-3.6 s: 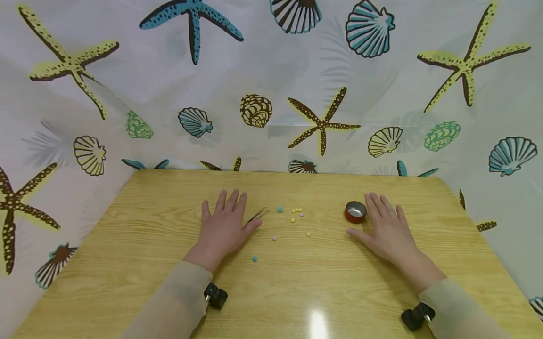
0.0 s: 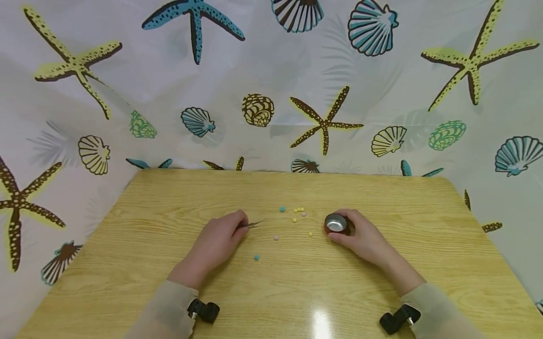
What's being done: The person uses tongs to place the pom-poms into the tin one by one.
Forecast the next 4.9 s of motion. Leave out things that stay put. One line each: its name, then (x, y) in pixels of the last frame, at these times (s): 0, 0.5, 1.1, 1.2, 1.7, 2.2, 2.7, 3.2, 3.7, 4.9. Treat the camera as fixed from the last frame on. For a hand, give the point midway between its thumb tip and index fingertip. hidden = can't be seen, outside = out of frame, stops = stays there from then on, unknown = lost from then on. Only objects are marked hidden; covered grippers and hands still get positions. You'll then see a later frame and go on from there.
metal tweezers: (251, 224) (245, 232) (239, 239) (238, 240) (238, 248) (240, 249) (239, 247) (247, 226) (269, 216) (312, 218)
small teal pom-pom: (256, 258) (256, 258) (256, 258) (256, 258) (256, 258) (256, 258) (257, 254) (264, 231) (286, 218) (328, 221)
left hand: (237, 223) (234, 230) (230, 234) (230, 235) (229, 240) (228, 241) (228, 239) (235, 223) (253, 213) (293, 214)

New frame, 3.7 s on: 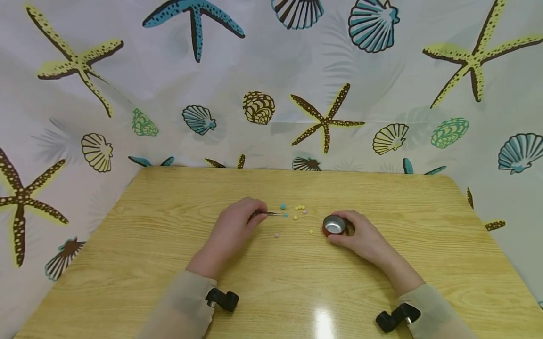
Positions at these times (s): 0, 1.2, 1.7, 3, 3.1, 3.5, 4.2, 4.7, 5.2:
metal tweezers: (270, 214) (312, 216) (315, 218) (297, 225) (296, 225) (297, 227) (296, 228) (295, 223) (302, 216)
small teal pom-pom: (286, 216) (328, 219) (330, 221) hidden hidden hidden hidden hidden hidden
yellow pom-pom: (311, 232) (311, 232) (311, 232) (311, 232) (311, 232) (311, 232) (310, 232) (309, 227) (316, 219)
left hand: (254, 211) (293, 212) (295, 214) (278, 221) (278, 222) (278, 224) (277, 224) (277, 219) (284, 212)

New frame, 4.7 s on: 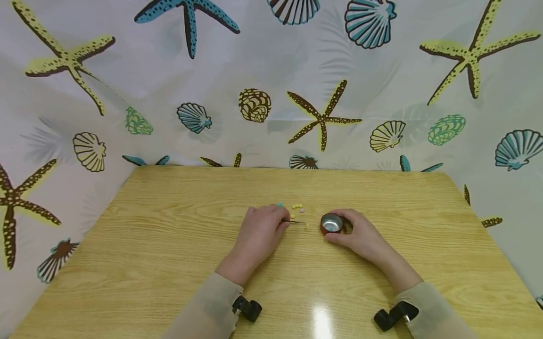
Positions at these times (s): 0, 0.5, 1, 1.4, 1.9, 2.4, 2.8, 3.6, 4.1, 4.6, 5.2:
metal tweezers: (292, 222) (300, 215) (313, 216) (310, 218) (306, 218) (300, 216) (278, 216) (257, 223) (257, 227) (256, 228) (252, 230)
yellow pom-pom: (306, 226) (314, 218) (328, 219) (325, 221) hidden hidden hidden hidden hidden hidden hidden
left hand: (274, 218) (282, 211) (292, 212) (291, 214) (287, 214) (281, 213) (262, 214) (244, 219) (244, 223) (242, 224) (239, 225)

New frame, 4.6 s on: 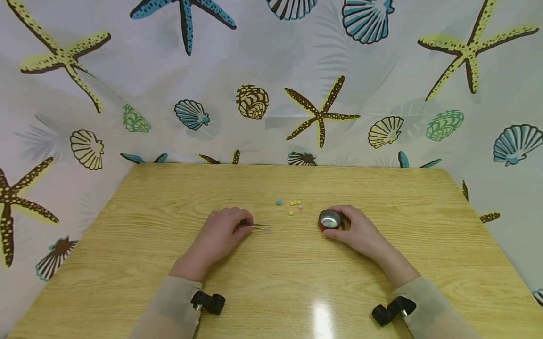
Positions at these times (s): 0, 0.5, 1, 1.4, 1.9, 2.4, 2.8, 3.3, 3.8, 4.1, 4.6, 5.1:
metal tweezers: (255, 225) (251, 227) (251, 224) (255, 216) (272, 208) (289, 206) (301, 208) (304, 211) (301, 210) (293, 204) (267, 199) (263, 202)
pink pom-pom: (268, 232) (266, 231) (266, 228) (271, 217) (288, 207) (305, 204) (316, 207) (319, 212) hidden hidden hidden hidden
left hand: (241, 222) (238, 223) (238, 221) (241, 214) (256, 207) (273, 205) (282, 207) (285, 209) (283, 208) (274, 204) (252, 200) (248, 201)

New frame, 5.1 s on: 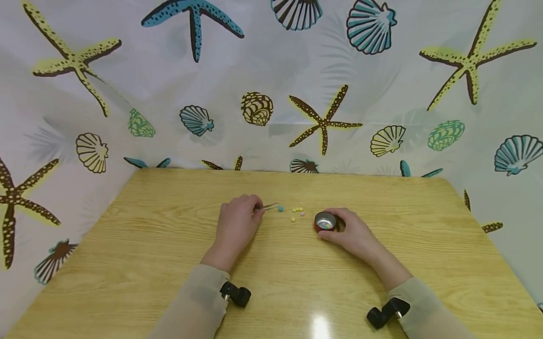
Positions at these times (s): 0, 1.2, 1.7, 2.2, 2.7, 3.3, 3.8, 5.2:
metal tweezers: (266, 207) (267, 209) (268, 207) (268, 205) (277, 201) (301, 207) (306, 216) (289, 211)
larger blue pom-pom: (281, 208) (281, 208) (282, 207) (283, 204) (292, 199) (317, 205) (322, 216) (322, 224)
left hand: (250, 206) (252, 207) (254, 206) (254, 204) (261, 200) (282, 206) (287, 213) (272, 209)

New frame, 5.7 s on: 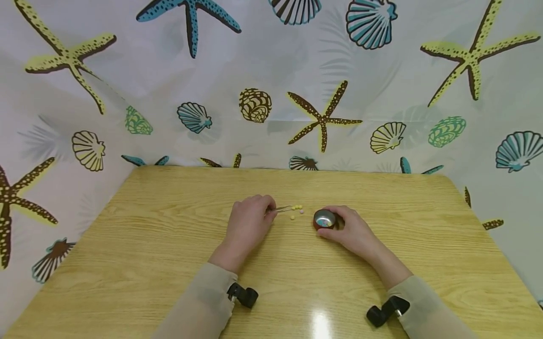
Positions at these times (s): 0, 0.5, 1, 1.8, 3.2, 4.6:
metal tweezers: (278, 210) (277, 213) (276, 216) (275, 214) (305, 213) (287, 205)
yellow pom-pom: (292, 217) (292, 217) (292, 217) (291, 214) (321, 214) hidden
left hand: (262, 207) (262, 211) (261, 213) (260, 212) (286, 211) (270, 204)

